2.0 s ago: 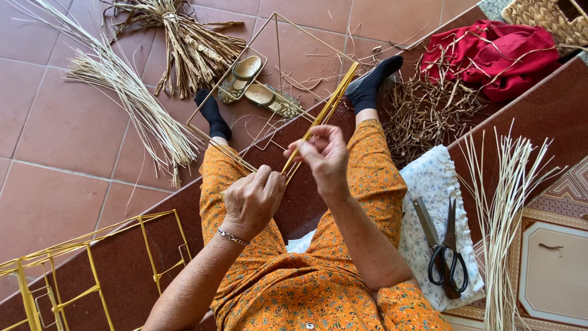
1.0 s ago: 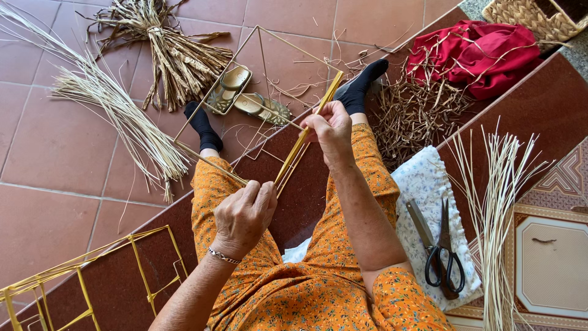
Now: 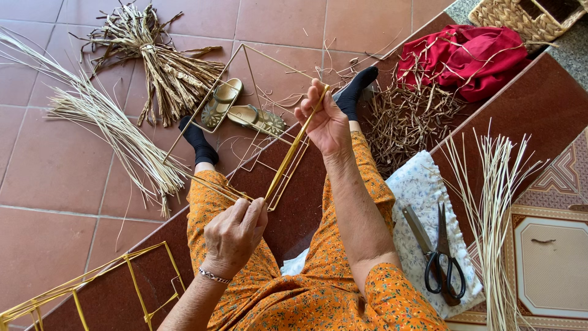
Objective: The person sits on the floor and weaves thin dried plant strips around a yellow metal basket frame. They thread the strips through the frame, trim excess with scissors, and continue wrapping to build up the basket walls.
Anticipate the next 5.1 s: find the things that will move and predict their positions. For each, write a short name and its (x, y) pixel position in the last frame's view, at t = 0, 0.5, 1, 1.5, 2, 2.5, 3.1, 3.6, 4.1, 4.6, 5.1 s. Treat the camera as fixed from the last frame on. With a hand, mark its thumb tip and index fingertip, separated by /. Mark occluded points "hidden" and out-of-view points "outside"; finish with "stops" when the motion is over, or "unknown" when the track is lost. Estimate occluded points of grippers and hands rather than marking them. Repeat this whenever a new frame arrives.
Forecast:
wire basket frame, partly taped yellow: (246, 125) (245, 125) (244, 125) (244, 124) (246, 122) (243, 120) (241, 120) (234, 128) (239, 128) (249, 119) (239, 123)
roll of yellow tape: hidden hidden hidden hidden hidden hidden hidden (248, 210) (243, 225) (263, 202) (274, 159)
left hand: (262, 204)/(259, 204) (262, 201)/(258, 201) (264, 200)/(257, 200) (269, 200)/(258, 206) (266, 203)/(261, 198) (265, 200)/(256, 208) (259, 205)/(254, 203) (258, 205)/(239, 181) (233, 236)/(239, 234) (255, 209)/(259, 221) (252, 171)/(265, 161)
right hand: (329, 93)/(318, 84) (319, 100)/(309, 105) (301, 130)/(296, 122) (300, 140)/(280, 132) (299, 141)/(291, 140) (282, 168)/(275, 165) (263, 196)/(249, 191) (252, 200)/(245, 187) (245, 203)/(249, 203) (240, 191)/(246, 189) (325, 106)/(323, 109)

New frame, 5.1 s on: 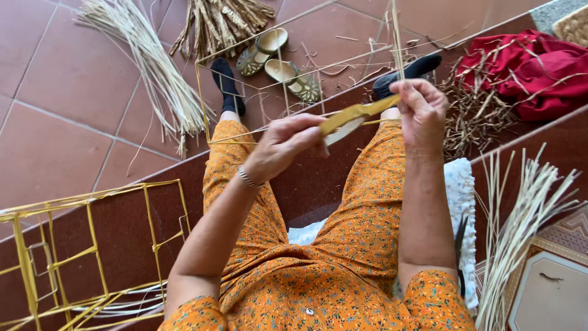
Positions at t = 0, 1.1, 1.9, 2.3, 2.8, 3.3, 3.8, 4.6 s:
wire basket frame, partly taped yellow: (303, 78) (321, 92) (318, 92) (320, 93) (330, 87) (334, 88) (333, 82) (329, 79)
roll of yellow tape: (340, 127) (270, 141) (203, 151) hidden hidden hidden hidden hidden
left hand: (313, 133)/(327, 127) (260, 125)/(260, 135) (227, 140)/(206, 145) (231, 139)/(221, 127) (259, 143)/(251, 143) (286, 170)/(278, 169) (282, 159)/(275, 162) (281, 156)/(274, 160)
right hand: (404, 86)/(401, 88) (405, 122)/(403, 123) (405, 118)/(404, 120) (407, 118)/(410, 119) (416, 99)/(416, 105) (423, 86)/(421, 89) (391, 93)/(404, 85) (343, 116)/(358, 108)

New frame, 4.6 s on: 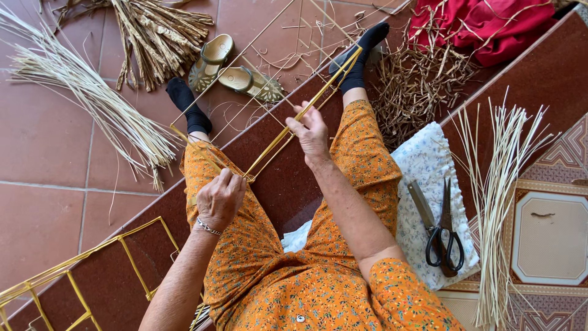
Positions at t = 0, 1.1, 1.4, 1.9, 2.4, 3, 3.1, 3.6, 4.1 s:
right hand: (294, 119)/(308, 104) (290, 121)/(289, 118) (264, 143)/(274, 125) (245, 167)/(245, 154) (288, 130)/(282, 124) (260, 156)/(252, 159) (253, 162)/(245, 164) (316, 118)/(313, 118) (319, 94)/(315, 91)

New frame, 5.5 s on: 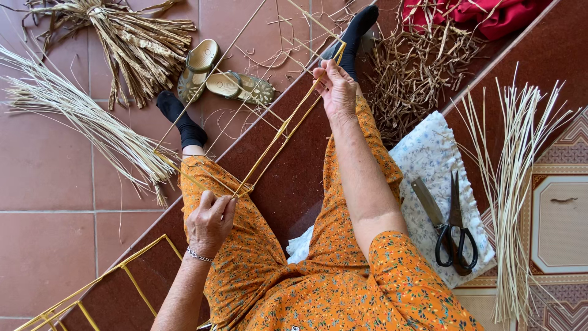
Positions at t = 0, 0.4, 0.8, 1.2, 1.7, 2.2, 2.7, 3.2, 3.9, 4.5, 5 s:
wire basket frame, partly taped yellow: (250, 99) (250, 101) (253, 100) (243, 102) (248, 104) (251, 109) (250, 111) (249, 114) (249, 105) (248, 120) (247, 107)
black-handled scissors: (455, 226) (455, 226) (455, 226) (455, 226) (455, 226) (455, 226) (455, 226) (455, 226) (455, 226) (475, 214) (327, 235)
left hand: (235, 200)/(229, 200) (235, 200)/(229, 200) (235, 196)/(230, 200) (235, 196)/(227, 195) (238, 190)/(233, 192) (230, 204)/(228, 198) (238, 202)/(232, 199) (233, 199)/(229, 202) (225, 187)/(223, 191) (222, 201)/(223, 194) (226, 199)/(225, 200)
right hand: (331, 61)/(326, 64) (339, 52)/(331, 49) (293, 99)/(288, 97) (279, 134)/(285, 117) (251, 175)/(245, 174) (244, 177)/(236, 189) (254, 182)/(250, 181) (236, 212)/(232, 197) (422, 197)/(419, 192) (468, 225)/(488, 222) (345, 253)/(321, 219)

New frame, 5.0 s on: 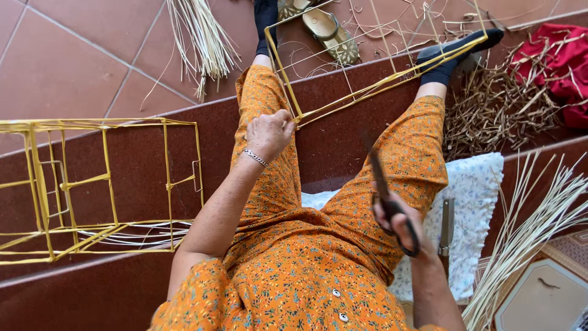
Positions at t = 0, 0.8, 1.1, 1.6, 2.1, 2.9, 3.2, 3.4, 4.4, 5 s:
wire basket frame, partly taped yellow: (372, 51) (368, 37) (368, 32) (375, 53) (363, 63) (368, 54) (377, 45) (397, 35) (392, 39) (382, 34)
roll of yellow tape: hidden hidden hidden hidden (334, 96) (466, 23) (410, 35) (405, 1) (349, 138) (346, 136)
black-handled scissors: (386, 200) (322, 156) (320, 159) (480, 217) (463, 262) (508, 249) stops
left hand: (292, 123)/(288, 123) (293, 124)/(292, 121) (285, 130)/(285, 130) (306, 134)/(302, 130) (343, 73)/(342, 72) outside outside outside (352, 134)/(353, 131) (348, 135)/(346, 138)
right hand: (403, 221)/(376, 186) (328, 161)/(313, 157) (322, 176)/(318, 156) (462, 218)/(483, 212) (446, 268)/(471, 267) (419, 155)/(404, 146) (428, 139)/(411, 137) (444, 123)/(425, 128) outside outside

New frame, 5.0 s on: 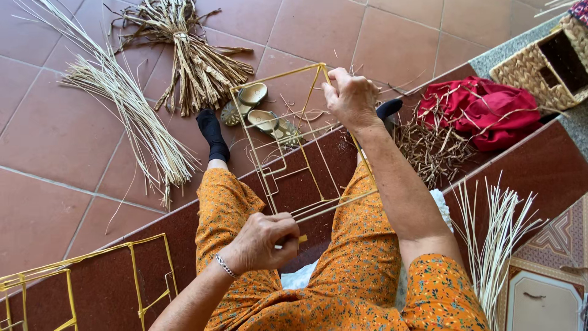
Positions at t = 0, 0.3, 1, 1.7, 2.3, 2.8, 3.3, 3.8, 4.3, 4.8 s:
roll of yellow tape: (288, 240) (292, 240) (294, 229) (294, 234) (294, 228) (296, 229) (294, 229) (296, 230) (303, 227) (296, 237)
black-handled scissors: (462, 313) (462, 313) (462, 313) (462, 313) (462, 313) (462, 313) (462, 313) (462, 313) (456, 296) (476, 297)
left hand: (291, 238)/(289, 242) (292, 238)/(292, 237) (291, 224)/(291, 225) (291, 228)/(290, 229) (293, 221)/(292, 225) (293, 225)/(292, 227) (294, 226)/(293, 227) (294, 225)/(293, 227) (300, 221)/(300, 222) (297, 232)/(297, 233)
right hand: (326, 84)/(331, 77) (334, 72)/(336, 79) (377, 167)/(360, 166) (339, 189)/(340, 188) (337, 192)/(338, 190) (338, 185)/(338, 190) (339, 186)/(339, 192) (358, 200)/(359, 193) (442, 305)/(455, 304) (474, 311)/(490, 301)

